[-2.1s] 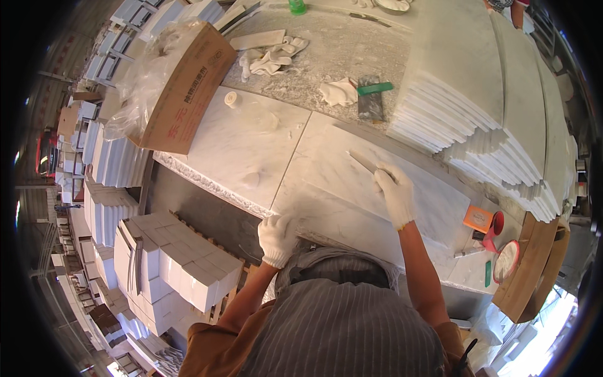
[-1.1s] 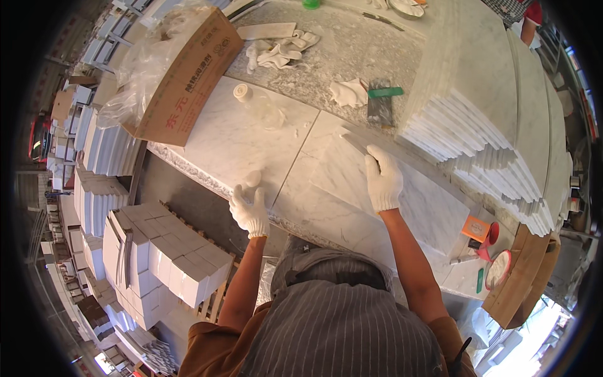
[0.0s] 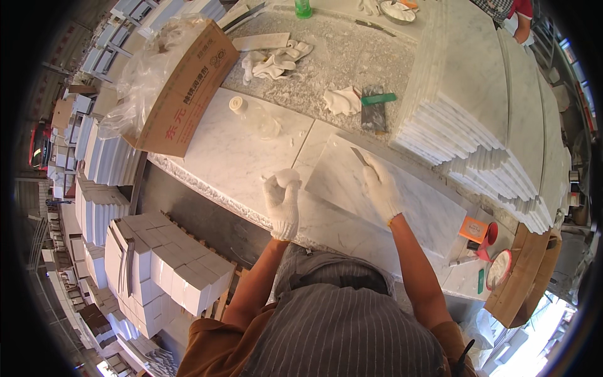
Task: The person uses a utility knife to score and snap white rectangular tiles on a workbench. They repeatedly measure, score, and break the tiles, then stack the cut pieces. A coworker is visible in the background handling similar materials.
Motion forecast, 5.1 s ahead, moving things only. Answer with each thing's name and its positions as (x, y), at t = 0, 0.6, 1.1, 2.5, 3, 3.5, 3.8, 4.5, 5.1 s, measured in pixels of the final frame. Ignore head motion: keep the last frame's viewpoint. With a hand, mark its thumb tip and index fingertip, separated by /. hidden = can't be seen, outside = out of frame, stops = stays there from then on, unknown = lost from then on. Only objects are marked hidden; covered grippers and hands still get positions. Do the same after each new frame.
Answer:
flat metal blade: (360, 157) (344, 154) (336, 147) (371, 168) (371, 167) (370, 167) (372, 166) (375, 168) (414, 209)
small translucent glue bottle: (285, 177) (293, 179) (301, 183) (313, 151) (314, 150) (315, 151) (314, 151) (262, 158) (265, 162)
left hand: (293, 183)/(282, 172) (305, 185)/(290, 173) (308, 191)/(297, 177) (306, 162)/(307, 147) (307, 160)/(307, 146) (307, 160)/(308, 147) (307, 161)/(307, 146) (265, 159)/(254, 155) (264, 172)/(244, 161)
right hand: (369, 170)/(366, 154) (353, 168)/(345, 155) (347, 161)/(339, 147) (375, 187)/(375, 173) (375, 186)/(375, 173) (375, 187)/(375, 173) (375, 186)/(375, 173) (378, 186)/(381, 171) (413, 224)/(419, 210)

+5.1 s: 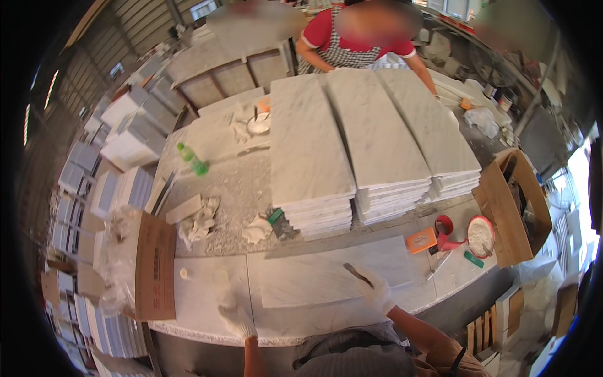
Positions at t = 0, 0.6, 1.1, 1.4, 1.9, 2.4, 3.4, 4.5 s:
flat metal blade: (352, 270) (475, 249) (468, 244) (469, 243) (471, 249) (358, 258) (272, 256) (275, 256)
left hand: (238, 306)/(220, 304) (268, 299)/(251, 293) (264, 297)/(248, 291) (267, 297)/(250, 291) (275, 297)/(258, 292) (281, 298)/(262, 290) (286, 300)/(267, 291) (242, 303)/(225, 304)
right hand: (361, 281)/(358, 268) (475, 257)/(477, 250) (471, 248)/(472, 243) (472, 249)/(473, 244) (474, 256)/(474, 248) (368, 264)/(361, 257) (281, 258)/(276, 251) (284, 252)/(281, 250)

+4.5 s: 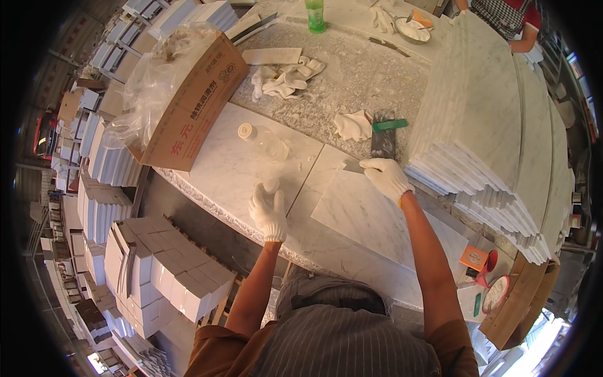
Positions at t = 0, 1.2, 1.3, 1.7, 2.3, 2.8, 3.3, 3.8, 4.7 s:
flat metal blade: (354, 167) (375, 177) (375, 177) (374, 177) (373, 177) (374, 177) (374, 177) (376, 178) (403, 203)
small translucent glue bottle: (271, 185) (318, 171) (318, 171) (318, 171) (320, 170) (320, 169) (320, 169) (300, 171) (271, 187)
left hand: (279, 194)/(260, 185) (317, 179)/(319, 160) (317, 179)/(318, 160) (318, 179)/(318, 161) (319, 177)/(320, 160) (320, 178)/(320, 162) (320, 177)/(320, 161) (303, 180)/(294, 164) (280, 207)/(260, 197)
right hand: (367, 170)/(363, 165) (384, 190)/(384, 181) (384, 190)/(384, 181) (383, 191)/(383, 180) (383, 191)/(383, 181) (383, 190)/(383, 180) (383, 191)/(383, 181) (385, 190)/(385, 180) (402, 218)/(401, 210)

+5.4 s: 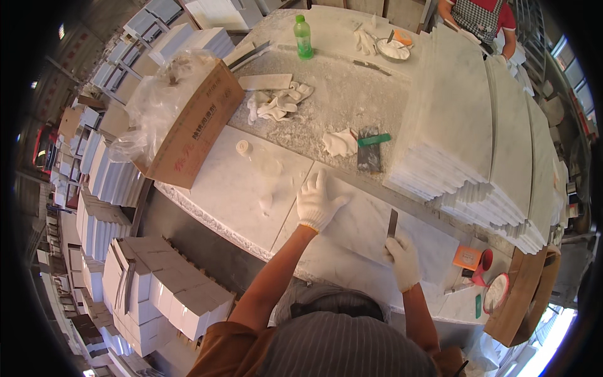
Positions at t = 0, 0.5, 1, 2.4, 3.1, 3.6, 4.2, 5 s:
flat metal blade: (393, 223) (353, 206) (341, 194) (337, 194) (334, 195) (360, 218) (491, 296) (481, 291)
left hand: (344, 196)/(319, 171) (317, 210)/(305, 198) (315, 214)/(310, 202) (315, 214)/(311, 203) (316, 213)/(311, 201) (314, 212)/(310, 201) (298, 206)/(294, 196) (290, 203)/(286, 196)
right hand: (388, 241)/(383, 239) (358, 217)/(363, 199) (342, 210)/(346, 193) (337, 209)/(341, 188) (334, 204)/(335, 185) (360, 234)/(368, 212) (488, 304)/(486, 300) (480, 298)/(481, 293)

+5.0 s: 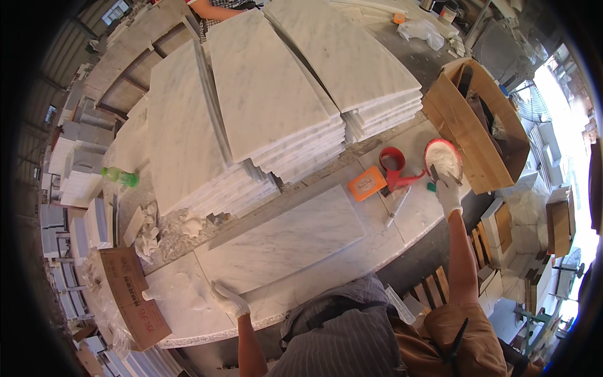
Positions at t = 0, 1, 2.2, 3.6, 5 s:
flat metal blade: (434, 174) (434, 174) (253, 246) (243, 243) (223, 248)
left hand: (216, 285)/(213, 281) (217, 284)/(213, 280) (225, 280)/(220, 275) (210, 253)/(191, 257) (224, 273)/(221, 274)
right hand: (439, 181)/(436, 176) (439, 183)/(437, 177) (264, 248)/(260, 241) (252, 250)/(248, 242) (234, 257)/(227, 242)

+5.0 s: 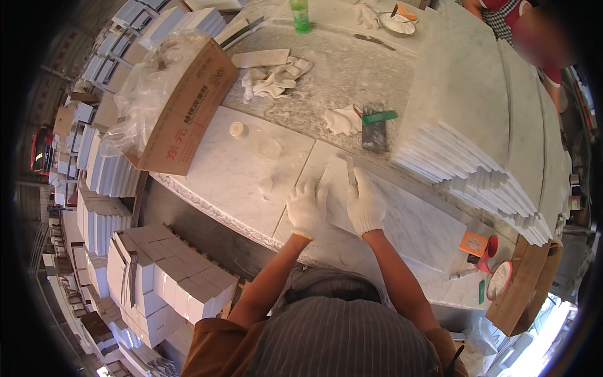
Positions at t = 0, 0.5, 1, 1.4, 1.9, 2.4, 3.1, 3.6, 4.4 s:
flat metal blade: (351, 171) (345, 173) (341, 170) (340, 169) (342, 167) (345, 167) (407, 210) (411, 225) (384, 259)
left hand: (321, 187)/(314, 183) (323, 192)/(317, 182) (323, 193)/(317, 181) (322, 192)/(317, 181) (322, 192)/(317, 181) (321, 191)/(316, 181) (377, 226)/(376, 202) (321, 176)/(312, 155) (379, 254)/(377, 254)
right hand: (352, 188)/(359, 170) (342, 187)/(351, 167) (336, 181)/(344, 163) (338, 181)/(345, 163) (342, 179)/(346, 161) (342, 179)/(345, 164) (400, 226)/(408, 210) (405, 246)/(415, 227) (392, 273)/(391, 259)

